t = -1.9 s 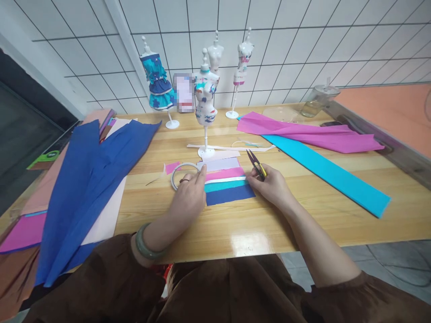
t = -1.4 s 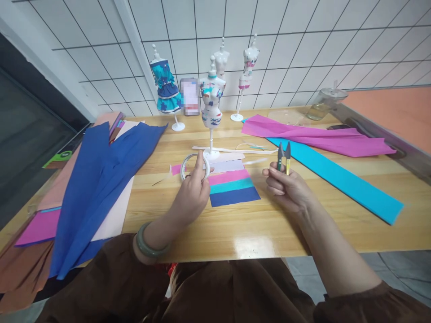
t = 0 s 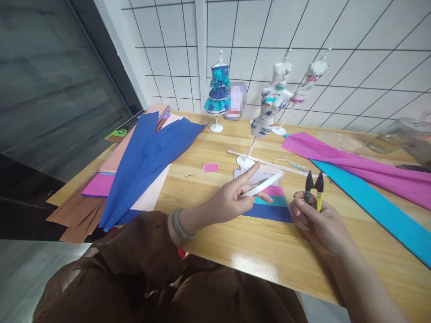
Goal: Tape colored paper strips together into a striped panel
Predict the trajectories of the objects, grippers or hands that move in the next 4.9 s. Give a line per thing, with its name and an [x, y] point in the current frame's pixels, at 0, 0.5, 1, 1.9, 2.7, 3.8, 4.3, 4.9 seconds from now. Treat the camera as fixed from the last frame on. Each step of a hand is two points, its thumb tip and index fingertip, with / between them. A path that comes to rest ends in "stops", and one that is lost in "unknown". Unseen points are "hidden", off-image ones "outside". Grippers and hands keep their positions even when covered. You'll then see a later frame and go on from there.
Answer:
white tape roll: [257, 188] [263, 199] [265, 204] [264, 204] [261, 205] [244, 187] [243, 189] [244, 180]
black and yellow thread snips: [314, 191] [320, 190] [312, 190] [311, 191] [327, 191] [368, 200] [375, 201] [316, 195]
left hand: [258, 203]/[258, 163] [263, 215]/[267, 171] [263, 219]/[271, 177] [264, 217]/[270, 176] [261, 216]/[271, 175] [247, 192]/[258, 165] [248, 191]/[259, 187] [252, 184]/[258, 175]
right hand: [295, 199]/[296, 202] [300, 194]/[299, 197] [295, 195]/[296, 196] [292, 195]/[294, 193] [301, 196]/[309, 188] [324, 194]/[338, 188] [329, 193]/[341, 190] [321, 198]/[304, 193]

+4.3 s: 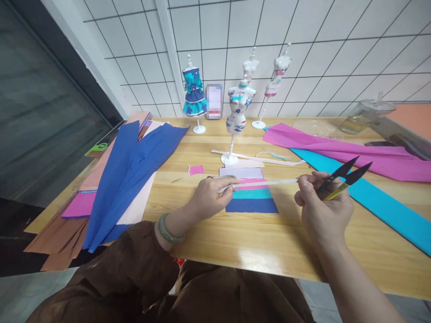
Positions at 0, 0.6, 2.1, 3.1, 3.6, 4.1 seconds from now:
white tape roll: [226, 188] [225, 178] [229, 189] [231, 190] [232, 191] [231, 187]
black and yellow thread snips: [340, 181] [292, 183] [252, 194] [254, 196] [253, 197] [268, 207]
left hand: [231, 189]/[241, 183] [232, 181]/[238, 172] [245, 204]/[249, 183] [246, 206]/[249, 183] [246, 206]/[250, 182] [243, 201]/[247, 175]
right hand: [302, 180]/[313, 175] [296, 185]/[282, 183] [252, 202]/[254, 197] [254, 203]/[257, 200] [255, 203]/[257, 201] [261, 216]/[267, 210]

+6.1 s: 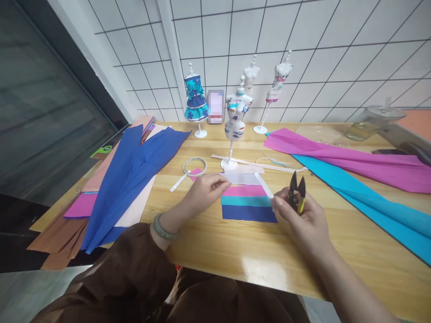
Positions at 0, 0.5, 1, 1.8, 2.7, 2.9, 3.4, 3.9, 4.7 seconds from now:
black and yellow thread snips: [297, 194] [248, 234] [251, 227] [290, 189] [279, 194] [281, 191] [270, 195] [262, 196] [249, 200]
cut strip of white tape: [263, 185] [236, 199] [229, 191] [229, 185] [238, 196] [234, 186] [227, 188] [216, 177] [213, 174]
left hand: [229, 184]/[229, 186] [246, 199]/[240, 203] [236, 186]/[234, 191] [229, 180]/[229, 177] [226, 179]/[235, 190] [233, 188]/[239, 192] [246, 202]/[245, 205] [233, 186]/[232, 189] [229, 184]/[233, 184]
right hand: [275, 200]/[279, 204] [248, 226]/[253, 229] [252, 219]/[255, 223] [273, 189]/[268, 196] [256, 203]/[267, 204] [259, 201]/[266, 201] [250, 204]/[253, 207] [263, 194]/[256, 209] [247, 190]/[245, 208]

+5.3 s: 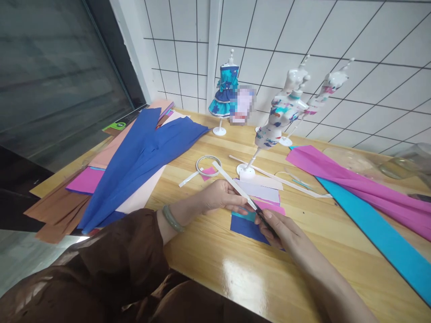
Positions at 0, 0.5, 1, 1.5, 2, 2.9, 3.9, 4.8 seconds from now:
black and yellow thread snips: [263, 217] [259, 213] [257, 210] [257, 210] [257, 210] [255, 207] stops

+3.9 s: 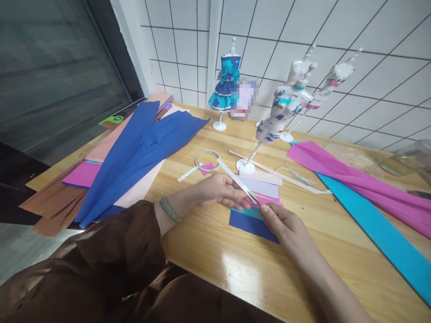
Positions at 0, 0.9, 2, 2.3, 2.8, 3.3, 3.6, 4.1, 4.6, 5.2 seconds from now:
black and yellow thread snips: [256, 200] [256, 200] [262, 204] [262, 211] [272, 205] [278, 200] [277, 200] [270, 211] [264, 214] [255, 208]
cut strip of white tape: [236, 179] [235, 177] [235, 177] [235, 177] [235, 177] [241, 188] [241, 190] [236, 179] [237, 181] [236, 183]
left hand: [249, 197]/[252, 199] [251, 195]/[251, 196] [248, 192]/[248, 193] [248, 193]/[247, 194] [247, 192]/[245, 195] [251, 208]/[252, 209] [250, 210]/[253, 212] [248, 194]/[252, 197] [251, 197]/[253, 198] [252, 205]/[255, 205]
right hand: [260, 205]/[264, 223] [260, 206]/[265, 224] [265, 204]/[261, 219] [265, 205]/[257, 221] [273, 200]/[265, 213] [257, 213]/[263, 210] [255, 213]/[263, 209] [273, 202]/[260, 219] [265, 203]/[254, 223] [257, 203]/[254, 222]

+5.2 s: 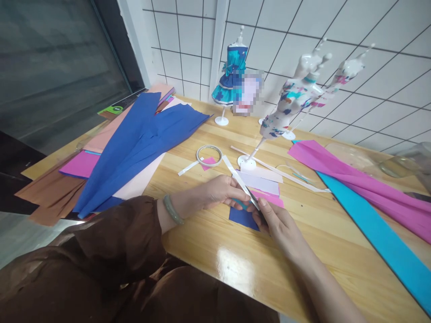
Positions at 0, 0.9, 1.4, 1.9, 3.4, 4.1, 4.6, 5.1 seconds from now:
black and yellow thread snips: [256, 204] [250, 195] [250, 195] [250, 196] [261, 198] [257, 199] [266, 204] [281, 197]
cut strip of white tape: [238, 179] [236, 176] [236, 177] [236, 178] [249, 184] [246, 182] [237, 169] [244, 179]
left hand: [253, 201]/[256, 200] [252, 202]/[255, 201] [252, 202]/[254, 201] [250, 203]/[254, 202] [254, 184]/[248, 186] [253, 185]/[245, 188] [240, 171]/[236, 175] [246, 182]/[244, 184]
right hand: [258, 198]/[254, 218] [255, 202]/[252, 219] [254, 202]/[252, 218] [253, 202]/[253, 219] [261, 196]/[258, 215] [261, 198]/[268, 224] [270, 199]/[257, 213] [259, 206]/[267, 205]

